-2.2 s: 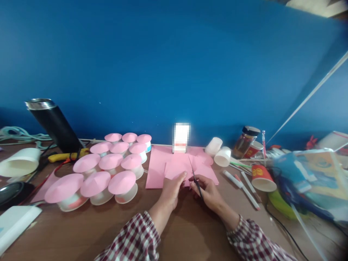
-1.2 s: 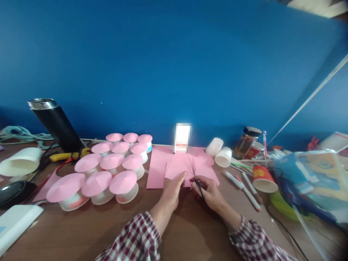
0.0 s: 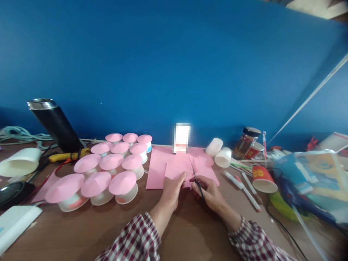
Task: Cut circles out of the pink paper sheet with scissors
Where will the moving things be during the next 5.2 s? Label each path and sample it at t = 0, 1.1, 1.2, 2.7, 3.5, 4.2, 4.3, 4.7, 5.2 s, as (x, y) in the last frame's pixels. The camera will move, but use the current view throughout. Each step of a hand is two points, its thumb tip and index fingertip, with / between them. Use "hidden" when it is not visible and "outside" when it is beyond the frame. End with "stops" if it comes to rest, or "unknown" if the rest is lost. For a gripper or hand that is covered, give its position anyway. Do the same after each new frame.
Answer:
black-handled scissors: (196, 180) (195, 181) (195, 181) (195, 181) (194, 182) (196, 188) (197, 185) (208, 177) (209, 170)
small pink paper sheet: (178, 167) (178, 167) (178, 167) (178, 167) (175, 166) (172, 164) (172, 163) (176, 165) (178, 164)
right hand: (192, 183)/(190, 183) (190, 185)/(189, 183) (190, 184)/(189, 183) (190, 185)/(190, 183) (190, 187)/(188, 182) (197, 199)/(192, 195) (200, 194)/(193, 193) (215, 177)/(203, 184) (214, 170)/(204, 176)

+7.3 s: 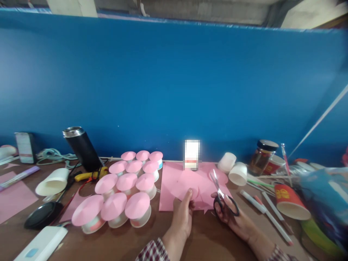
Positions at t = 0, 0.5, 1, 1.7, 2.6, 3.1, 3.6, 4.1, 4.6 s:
black-handled scissors: (220, 193) (219, 193) (218, 194) (208, 209) (210, 205) stops
left hand: (191, 189)/(189, 194) (193, 189)/(191, 194) (193, 190)/(191, 196) (190, 188)/(190, 194) (201, 194)/(199, 201) stops
right hand: (222, 194)/(214, 199) (223, 195)/(214, 198) (221, 196)/(212, 199) (206, 216)/(202, 214) (206, 212)/(203, 209) (207, 211)/(204, 208) (207, 211)/(205, 209) (207, 210)/(204, 207) (207, 209)/(204, 205)

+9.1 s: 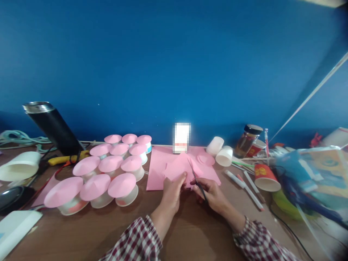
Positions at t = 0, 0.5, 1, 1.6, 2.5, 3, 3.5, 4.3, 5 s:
left hand: (187, 172)/(182, 177) (190, 174)/(187, 181) (191, 174)/(188, 182) (193, 176)/(189, 184) (187, 172)/(181, 174) (184, 171)/(181, 173) (188, 173)/(183, 177) (187, 172)/(183, 176) (187, 173)/(186, 175)

